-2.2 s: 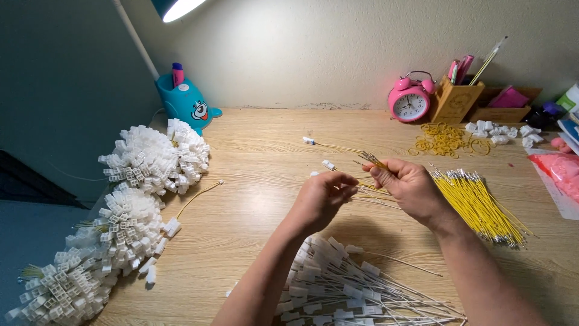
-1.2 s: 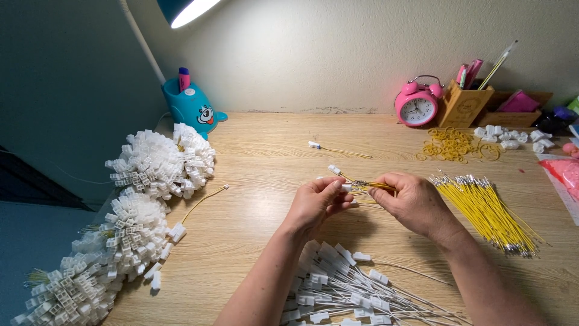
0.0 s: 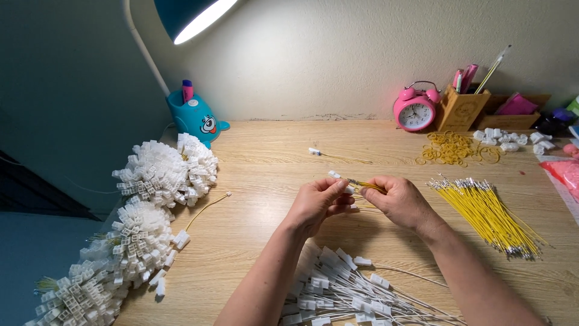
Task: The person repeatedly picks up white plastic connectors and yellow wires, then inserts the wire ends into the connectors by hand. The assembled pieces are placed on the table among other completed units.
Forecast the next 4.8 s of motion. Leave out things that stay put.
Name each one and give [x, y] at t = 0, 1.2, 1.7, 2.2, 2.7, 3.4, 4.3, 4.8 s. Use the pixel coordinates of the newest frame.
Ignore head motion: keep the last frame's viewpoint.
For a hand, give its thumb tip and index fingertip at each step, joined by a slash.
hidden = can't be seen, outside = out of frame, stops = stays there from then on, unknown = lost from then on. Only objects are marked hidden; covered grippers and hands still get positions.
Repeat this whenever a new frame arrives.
bunch of yellow wires: [371, 187] [385, 164] [380, 179] [378, 184] [382, 179] [385, 181] [382, 183] [375, 188]
white connector with white wire: [349, 190] [334, 191] stops
left hand: [347, 182]/[348, 186] [375, 265]/[371, 245] [367, 224]/[365, 217] [353, 190]/[352, 190] [345, 187]/[349, 182] [347, 190]/[347, 174] [349, 191]/[349, 175] [350, 194]/[348, 177]
right hand: [366, 195]/[362, 198] [383, 169]/[381, 181] [376, 187]/[374, 193] [371, 194]/[370, 199] [375, 188]/[374, 188] [373, 189]/[373, 191] [372, 192]/[372, 196] [368, 197]/[368, 200]

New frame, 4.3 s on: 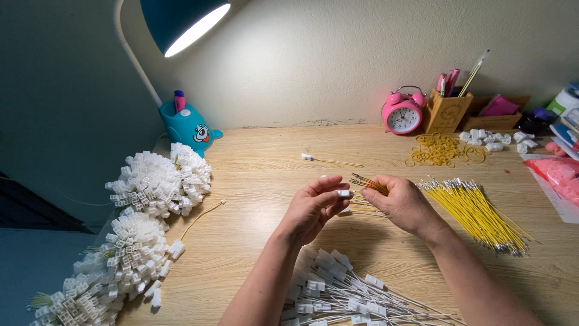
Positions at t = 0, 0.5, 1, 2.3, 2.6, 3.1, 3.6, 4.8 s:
bunch of yellow wires: [373, 185] [366, 190] [365, 190] [380, 175] [394, 165] [375, 180] [375, 181] [372, 186]
white connector with white wire: [344, 193] [346, 196] [346, 198] [329, 200] [329, 200] hidden hidden hidden
left hand: [341, 194]/[341, 178] [343, 197]/[340, 180] [344, 199]/[341, 184] [379, 292]/[381, 284] [384, 278]/[393, 272] [342, 193]/[337, 182] [337, 192]/[338, 179] [339, 192]/[335, 176]
right hand: [363, 194]/[364, 198] [359, 199]/[360, 202] [356, 199]/[359, 202] [372, 180]/[364, 179] [382, 172]/[377, 170] [364, 188]/[362, 190] [367, 191]/[368, 194] [368, 196]/[369, 200]

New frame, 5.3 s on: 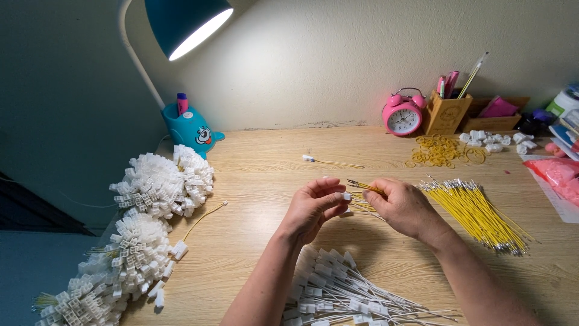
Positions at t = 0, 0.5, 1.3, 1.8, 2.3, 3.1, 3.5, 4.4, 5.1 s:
bunch of yellow wires: [370, 187] [372, 188] [372, 186] [372, 186] [371, 187] [367, 189] [362, 190] [373, 169] [371, 175]
white connector with white wire: [346, 197] [346, 194] [344, 193] [345, 193] [346, 193] [347, 196] [347, 196] [330, 178] [330, 178]
left hand: [343, 195]/[338, 180] [343, 195]/[338, 182] [339, 192]/[336, 182] [339, 192]/[336, 181] [340, 193]/[336, 182] [343, 194]/[338, 185] [344, 195]/[340, 187] [356, 260]/[361, 247] [356, 253]/[361, 251]
right hand: [367, 196]/[368, 201] [365, 200]/[365, 201] [368, 194]/[368, 197] [368, 195]/[368, 198] [366, 196]/[368, 198] [361, 195]/[361, 197] [357, 194]/[357, 197] [379, 170]/[372, 180] [368, 184]/[365, 183]

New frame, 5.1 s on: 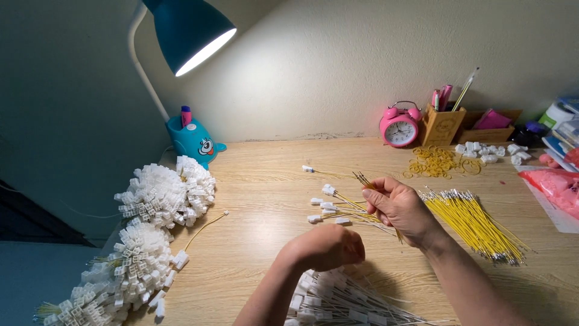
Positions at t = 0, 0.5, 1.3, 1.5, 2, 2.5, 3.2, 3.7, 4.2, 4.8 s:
bunch of yellow wires: [368, 185] [363, 188] [356, 194] [357, 194] [351, 201] [354, 198] [354, 198] [365, 194] [367, 194] [363, 202]
white connector with white wire: hidden hidden hidden [348, 223] [339, 207] [336, 210] [336, 211] [339, 209] stops
left hand: [355, 263]/[359, 260] [350, 271]/[355, 256] [345, 268]/[346, 266] [346, 242]/[346, 242] [340, 201]/[342, 198] [337, 199]/[339, 202] [336, 198]/[338, 204] [337, 201]/[345, 201] [338, 204]/[340, 199] [332, 199]/[340, 202]
right hand: [365, 194]/[363, 193] [362, 196]/[361, 199] [357, 200]/[354, 204] [356, 198]/[355, 207] [356, 204]/[355, 213] [350, 205]/[348, 206] [349, 204]/[348, 207] [359, 198]/[356, 198] [364, 201]/[361, 204] [359, 208]/[357, 209]

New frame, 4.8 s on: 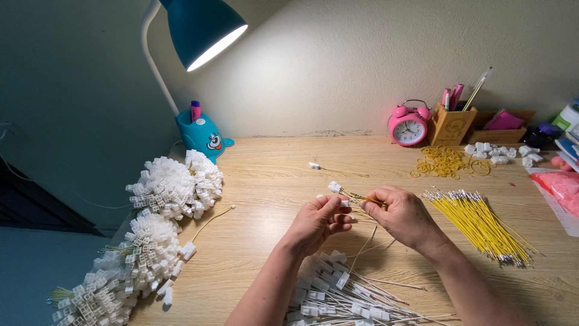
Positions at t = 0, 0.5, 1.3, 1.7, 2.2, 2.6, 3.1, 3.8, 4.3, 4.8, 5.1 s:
bunch of yellow wires: [369, 200] [369, 201] [367, 202] [363, 201] [390, 175] [373, 181] [360, 196] [362, 197] [373, 196] stops
white connector with white wire: [345, 204] [344, 203] [349, 207] [350, 208] [328, 191] [328, 191] hidden hidden hidden hidden hidden
white connector with white wire: hidden hidden hidden hidden hidden hidden [342, 209] [344, 208] [339, 197] stops
left hand: [339, 196]/[346, 199] [337, 196]/[346, 199] [344, 200]/[350, 203] [346, 202]/[350, 204] [346, 232]/[333, 204] [349, 264]/[344, 253] [349, 209]/[351, 200] [348, 199]/[349, 200] [333, 189]/[341, 192] stops
right hand: [366, 206]/[363, 206] [366, 209]/[363, 209] [361, 211]/[361, 212] [360, 207]/[357, 210] [382, 178]/[374, 182] [373, 186]/[365, 191] [360, 200]/[359, 207] [355, 202]/[353, 205] [365, 203]/[362, 201] [365, 206]/[361, 208] [365, 206]/[363, 211]

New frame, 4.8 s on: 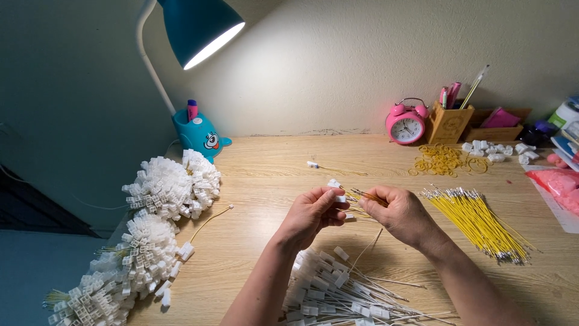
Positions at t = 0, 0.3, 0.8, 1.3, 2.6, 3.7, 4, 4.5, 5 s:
bunch of yellow wires: [368, 196] [369, 196] [366, 197] [366, 198] [387, 174] [359, 191] [355, 195] [357, 193] [375, 190]
white connector with white wire: [340, 198] [340, 199] [344, 200] [346, 202] [330, 197] [325, 190] hidden hidden hidden
left hand: [334, 190]/[343, 192] [335, 190]/[343, 192] [338, 193]/[346, 193] [341, 194]/[346, 193] [327, 192]/[330, 190] [343, 240]/[345, 233] [339, 195]/[341, 189] [342, 191]/[343, 191] [335, 193]/[341, 189]
right hand: [364, 205]/[360, 206] [364, 204]/[361, 210] [363, 205]/[360, 211] [362, 206]/[360, 211] [375, 177]/[371, 183] [361, 197]/[359, 199] [359, 204]/[358, 203] [361, 194]/[360, 200] [364, 197]/[362, 196]

